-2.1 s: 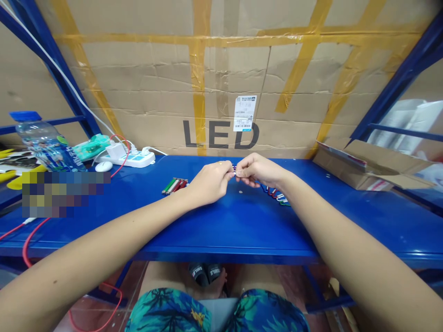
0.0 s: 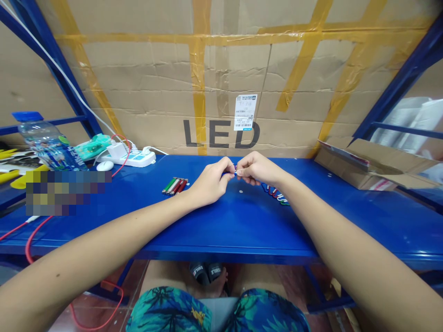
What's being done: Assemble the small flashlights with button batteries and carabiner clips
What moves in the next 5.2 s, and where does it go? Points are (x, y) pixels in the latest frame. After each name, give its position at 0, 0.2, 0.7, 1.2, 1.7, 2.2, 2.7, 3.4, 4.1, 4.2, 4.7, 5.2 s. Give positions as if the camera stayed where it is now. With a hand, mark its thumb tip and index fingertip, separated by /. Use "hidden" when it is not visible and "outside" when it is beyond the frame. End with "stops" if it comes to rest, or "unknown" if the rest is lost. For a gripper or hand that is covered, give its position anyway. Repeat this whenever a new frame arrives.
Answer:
left hand: (230, 174)/(233, 175) (225, 175)/(231, 178) (222, 178)/(229, 183) (229, 173)/(229, 181) (233, 175)/(237, 172) (234, 178)/(233, 178) (232, 172)/(230, 185) (234, 178)/(233, 181) (230, 179)/(236, 179) (228, 180)/(236, 177) (226, 180)/(236, 177) (227, 176)/(227, 178)
right hand: (237, 175)/(241, 179) (239, 176)/(240, 179) (240, 178)/(238, 178) (240, 177)/(240, 177) (238, 176)/(241, 179) (237, 178)/(242, 181) (237, 179)/(241, 183) (239, 179)/(241, 181) (244, 182)/(238, 180) (244, 182)/(239, 179) (238, 180)/(240, 179) (228, 171)/(239, 179)

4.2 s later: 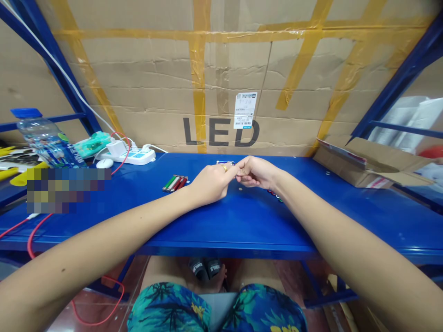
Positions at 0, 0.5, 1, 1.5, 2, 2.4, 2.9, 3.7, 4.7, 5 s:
blue mini flashlight body: (233, 176) (234, 174) (227, 171) (228, 168) (228, 169) (226, 171) (229, 176) (226, 181) (225, 183) (225, 185)
left hand: (227, 178)/(236, 174) (225, 178)/(236, 174) (227, 173)/(227, 175) (228, 171)/(227, 173) (230, 170)/(228, 173) (232, 173)/(229, 175) (234, 178)/(236, 177) (229, 183)/(230, 182) (228, 177)/(227, 184) (229, 170)/(231, 175)
right hand: (244, 179)/(239, 177) (238, 177)/(240, 177) (228, 168)/(239, 177) (225, 161)/(239, 174) (229, 161)/(236, 174) (248, 171)/(244, 172) (260, 159)/(255, 154) (241, 180)/(239, 178) (272, 164)/(272, 166) (294, 186)/(291, 183)

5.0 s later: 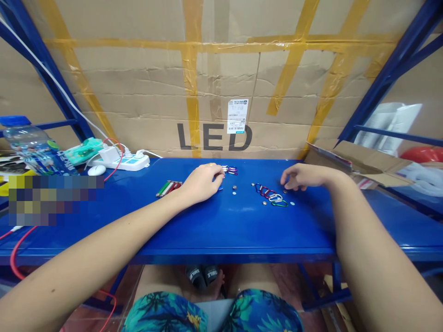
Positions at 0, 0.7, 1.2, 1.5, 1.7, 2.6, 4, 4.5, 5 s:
blue mini flashlight body: (219, 190) (219, 190) (219, 190) (219, 189) (219, 189) (219, 188) (226, 176) stops
silver button battery: (285, 191) (239, 189) (238, 197) stops
silver button battery: (264, 203) (264, 203) (264, 203) (257, 202) (245, 198) stops
silver button battery: (253, 184) (253, 184) (253, 184) (252, 184) (252, 183) (242, 190) (233, 175) (231, 175) hidden
left hand: (223, 175)/(224, 180) (221, 191)/(214, 187) (222, 191)/(216, 190) (224, 189)/(217, 190) (224, 188)/(218, 189) (224, 193)/(221, 190) (234, 181)/(232, 176) (237, 181)/(232, 176) (231, 177)/(232, 173)
right hand: (286, 189)/(283, 187) (245, 187)/(242, 190) (258, 194)/(256, 195) (258, 201)/(257, 204) (254, 184)/(250, 187) (250, 184)/(246, 186) (240, 175)/(234, 178) (238, 174)/(234, 179) (247, 177)/(243, 178)

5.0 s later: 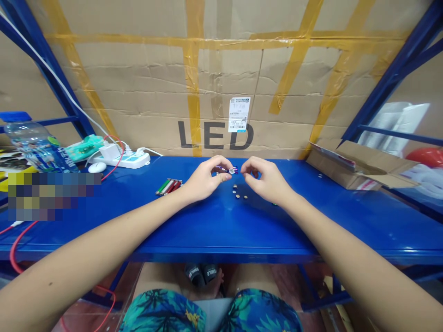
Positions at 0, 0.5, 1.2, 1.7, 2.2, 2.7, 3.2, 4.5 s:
blue mini flashlight body: (224, 172) (223, 174) (225, 180) (221, 176) (223, 178) (225, 182) (225, 180) (229, 178)
small flashlight end cap: (235, 187) (235, 187) (235, 187) (235, 187) (235, 187) (235, 187) (235, 187) (236, 176)
silver button battery: (237, 196) (235, 195) (232, 181) hidden hidden hidden hidden hidden
silver button battery: (246, 196) (246, 196) (246, 196) (244, 196) (239, 185) (232, 181) (234, 179) hidden
left hand: (231, 175)/(232, 172) (229, 177)/(230, 175) (233, 184)/(236, 181) (226, 178)/(229, 177) (229, 181)/(231, 180) (233, 185)/(233, 184) (231, 182)/(232, 182) (234, 181)/(233, 179)
right hand: (247, 176)/(243, 176) (239, 195)/(234, 200) (237, 182)/(231, 182) (247, 197)/(242, 199) (243, 186)/(241, 188) (238, 178)/(236, 183) (239, 176)/(239, 180) (239, 177)/(234, 178)

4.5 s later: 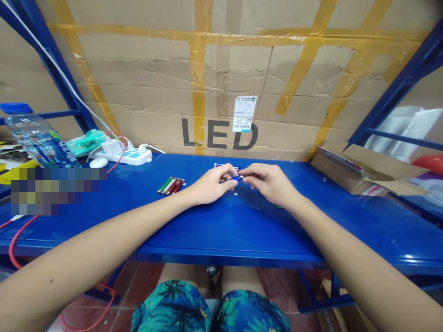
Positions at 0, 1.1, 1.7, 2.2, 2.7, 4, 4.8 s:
small flashlight end cap: (241, 176) (240, 177) (240, 177) (240, 179) (240, 180) (243, 184) (241, 185)
left hand: (238, 182)/(237, 179) (239, 177)/(233, 187) (240, 180)/(238, 181) (240, 181)/(237, 182) (241, 182)/(234, 183) (240, 184)/(238, 191) (238, 186)/(235, 191)
right hand: (244, 178)/(239, 178) (243, 178)/(239, 179) (245, 177)/(238, 176) (245, 180)/(238, 179) (244, 179)/(240, 185) (244, 182)/(246, 192) (243, 183)/(246, 192)

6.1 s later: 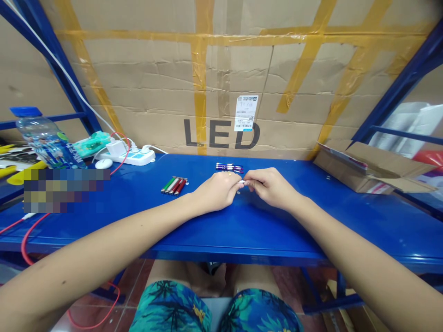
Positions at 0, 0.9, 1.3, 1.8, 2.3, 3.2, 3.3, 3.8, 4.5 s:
blue mini flashlight body: (240, 183) (238, 183) (237, 181) (238, 183) (239, 183) (239, 183) (238, 183) (233, 180) (231, 180)
right hand: (248, 180)/(248, 190) (251, 182)/(246, 190) (248, 179)/(245, 187) (251, 182)/(244, 190) (252, 181)/(247, 189) (246, 181)/(245, 189) (246, 181)/(244, 189) (265, 169)/(254, 170) (256, 188)/(257, 192)

